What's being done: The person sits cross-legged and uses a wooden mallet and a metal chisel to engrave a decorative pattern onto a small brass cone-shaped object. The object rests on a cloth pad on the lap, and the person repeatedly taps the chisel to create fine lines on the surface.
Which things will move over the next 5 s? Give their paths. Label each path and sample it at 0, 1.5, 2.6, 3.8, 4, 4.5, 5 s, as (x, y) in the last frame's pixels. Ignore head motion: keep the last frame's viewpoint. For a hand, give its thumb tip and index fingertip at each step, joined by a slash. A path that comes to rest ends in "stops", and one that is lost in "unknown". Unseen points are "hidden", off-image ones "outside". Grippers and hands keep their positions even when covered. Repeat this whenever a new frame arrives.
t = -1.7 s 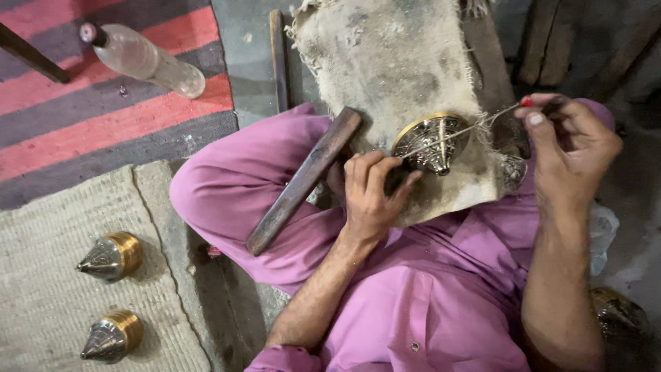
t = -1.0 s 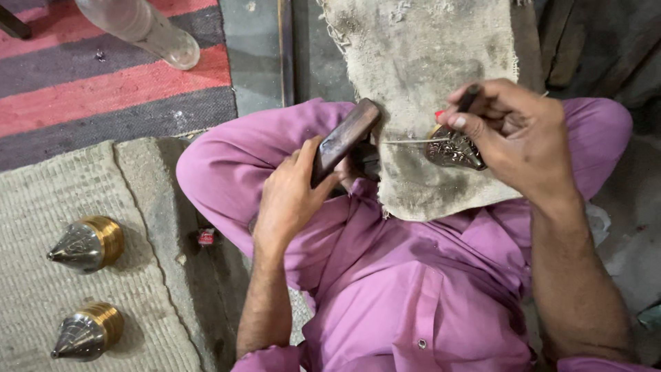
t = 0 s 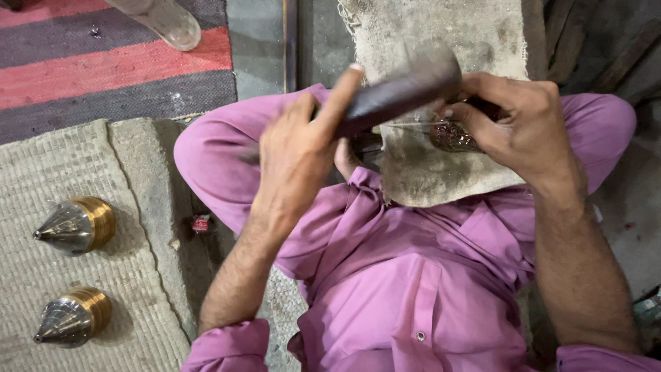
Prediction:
dark wooden mallet stick: (364, 107) (368, 78) (351, 64) (338, 83) (354, 77) (358, 73) (376, 60)
left hand: (335, 133)/(351, 72) (343, 116)/(347, 41) (312, 83)/(350, 38) (310, 85)/(347, 39) (333, 116)/(342, 40) (322, 70)/(362, 15) (335, 94)/(353, 21)
right hand: (454, 105)/(447, 86) (457, 99)/(456, 88) (447, 100)/(444, 83) (453, 98)/(453, 84) (450, 90)/(454, 76) (445, 98)/(452, 84) (453, 101)/(456, 87)

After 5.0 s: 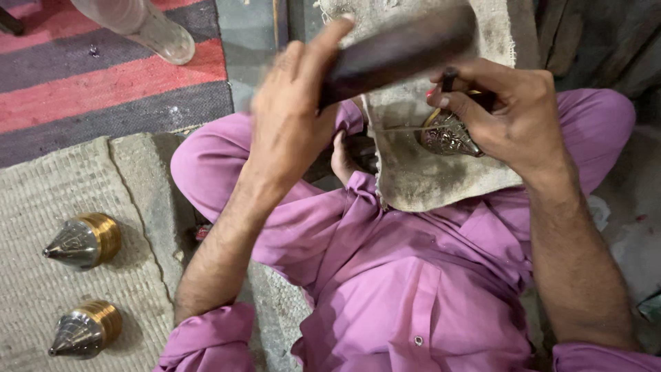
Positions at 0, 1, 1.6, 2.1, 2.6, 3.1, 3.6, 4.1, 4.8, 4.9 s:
dark wooden mallet stick: (367, 64) (340, 73) (373, 49) (377, 54) (382, 53) (362, 49) (398, 38) (386, 42) (315, 112) (310, 127)
metal chisel: (446, 85) (438, 86) (460, 90) (458, 93) (459, 89) (457, 90) (453, 89) (450, 91) (530, 89) (515, 93)
left hand: (329, 99)/(341, 27) (304, 87)/(339, 34) (337, 93)/outside (326, 72)/(372, 4) (328, 56)/(386, 2) (335, 42)/outside (340, 68)/outside (328, 60)/(375, 3) (326, 157)/(310, 110) (324, 164)/(305, 124)
right hand: (449, 99)/(451, 85) (434, 104)/(430, 85) (447, 99)/(460, 83) (450, 100)/(457, 99) (448, 96)/(459, 83) (445, 98)/(459, 95) (445, 100)/(453, 82) (440, 98)/(448, 86) (524, 84)/(537, 68) (507, 93)/(522, 70)

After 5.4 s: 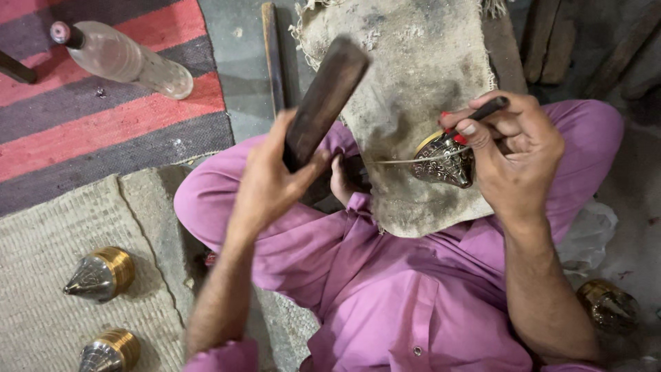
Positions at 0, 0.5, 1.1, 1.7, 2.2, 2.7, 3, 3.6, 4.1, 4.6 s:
dark wooden mallet stick: (318, 114) (410, 61) (384, 54) (386, 52) (414, 43) (339, 46) (323, 41) (410, 46) (380, 38) (368, 54)
metal chisel: (473, 118) (468, 121) (465, 114) (460, 113) (458, 113) (455, 111) (457, 112) (456, 116) (455, 111) (454, 111)
left hand: (325, 155)/(305, 109) (345, 93)/(395, 19) (336, 54)/(386, 1) (340, 41)/(398, 4) (346, 63)/outside (340, 32)/outside (328, 28)/outside (349, 77)/outside (326, 41)/outside (335, 40)/(396, 1)
right hand: (463, 119)/(475, 108) (457, 124)/(470, 114) (454, 119)/(468, 106) (448, 116)/(463, 102) (446, 118)/(457, 97) (440, 116)/(451, 118) (450, 113)/(456, 98) (445, 119)/(456, 104) (446, 111)/(454, 102) (445, 115)/(458, 95)

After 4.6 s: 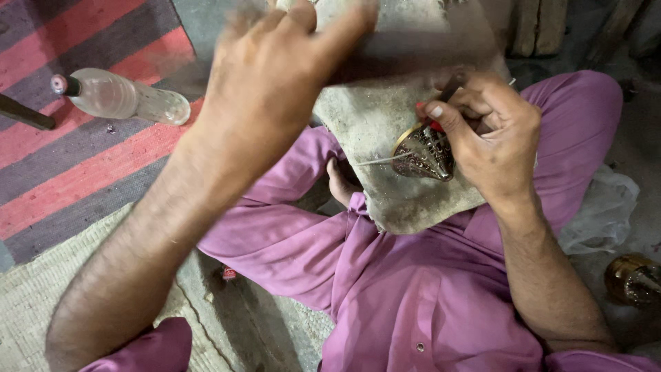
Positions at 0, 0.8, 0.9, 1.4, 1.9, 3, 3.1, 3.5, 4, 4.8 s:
dark wooden mallet stick: (336, 60) (362, 42) (314, 51) (273, 69) (317, 161) (307, 174) (307, 174) (318, 170) (323, 143) (326, 111)
metal chisel: (444, 98) (439, 98) (437, 99) (438, 99) (509, 89) (500, 106) (508, 98) (484, 104) (437, 106) (438, 105)
engraved brass cone: (422, 153) (422, 153) (422, 153) (422, 153) (422, 153) (425, 138) (424, 140) (426, 145) stops
left hand: (308, 49)/(359, 2) (323, 77)/outside (300, 37)/outside (286, 62)/(319, 30) (326, 186)/(306, 130) (436, 161)/(408, 132) (437, 169)/(403, 139) (341, 169)/(316, 151) (343, 176)/(320, 152) (297, 116)/(334, 56)
right hand: (436, 104)/(446, 81) (429, 106)/(435, 86) (427, 105)/(433, 91) (432, 102)/(433, 89) (508, 79)/(515, 74) (493, 117)/(483, 100) (501, 107)/(498, 94) (471, 108)/(474, 98) (431, 114)/(431, 94) (432, 105)/(436, 95)

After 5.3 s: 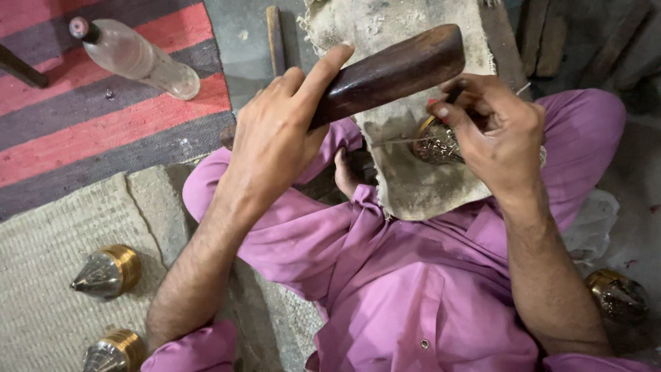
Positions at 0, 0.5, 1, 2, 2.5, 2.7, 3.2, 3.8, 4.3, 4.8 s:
dark wooden mallet stick: (356, 88) (342, 82) (361, 75) (337, 62) (224, 204) (220, 200) (221, 216) (275, 228) (296, 170) (361, 124)
metal chisel: (450, 99) (447, 99) (445, 99) (499, 79) (447, 98) (494, 19) (492, 14) outside (483, 4) (430, 55)
left hand: (323, 123)/(341, 45) (320, 86)/(360, 27) (324, 93)/(357, 23) (313, 100)/(313, 26) (248, 212)/(211, 192) (245, 205)/(214, 198) (250, 218)/(213, 216) (296, 231)/(255, 224) (333, 183)/(292, 172) (396, 140)/(349, 116)
right hand: (440, 105)/(451, 91) (436, 104)/(450, 104) (436, 106)/(452, 101) (488, 80)/(492, 70) (425, 133)/(447, 95) (468, 21)/(474, 16) outside outside (473, 18)/outside (438, 62)/(410, 56)

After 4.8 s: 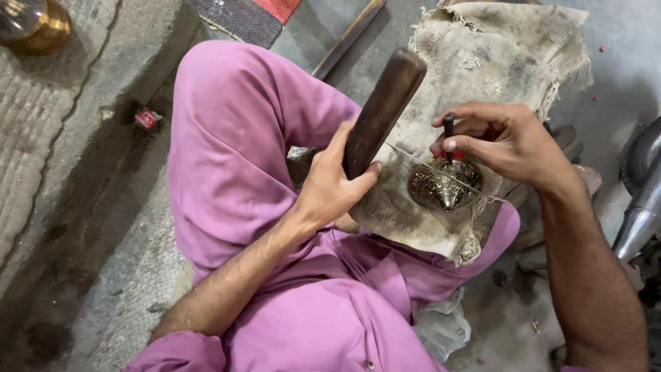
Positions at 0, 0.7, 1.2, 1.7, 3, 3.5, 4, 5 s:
dark wooden mallet stick: (372, 129) (360, 125) (363, 125) (356, 111) (368, 114) (355, 114) (347, 123) (366, 115)
metal chisel: (448, 134) (432, 132) (429, 135) (428, 132) (435, 129) (426, 133) (474, 157) (431, 147)
left hand: (379, 166)/(366, 117) (348, 156)/(348, 102) (331, 159)/(350, 99) (348, 146)/(350, 77) (348, 150)/(356, 88) (339, 143)/(344, 81) (341, 162)/(337, 104) (324, 146)/(367, 81)
right hand: (449, 144)/(436, 122) (435, 142)/(423, 122) (432, 141)/(420, 126) (432, 141)/(419, 122) (437, 135)/(422, 119) (430, 144)/(418, 130) (467, 159)/(474, 141) (426, 154)/(431, 130)

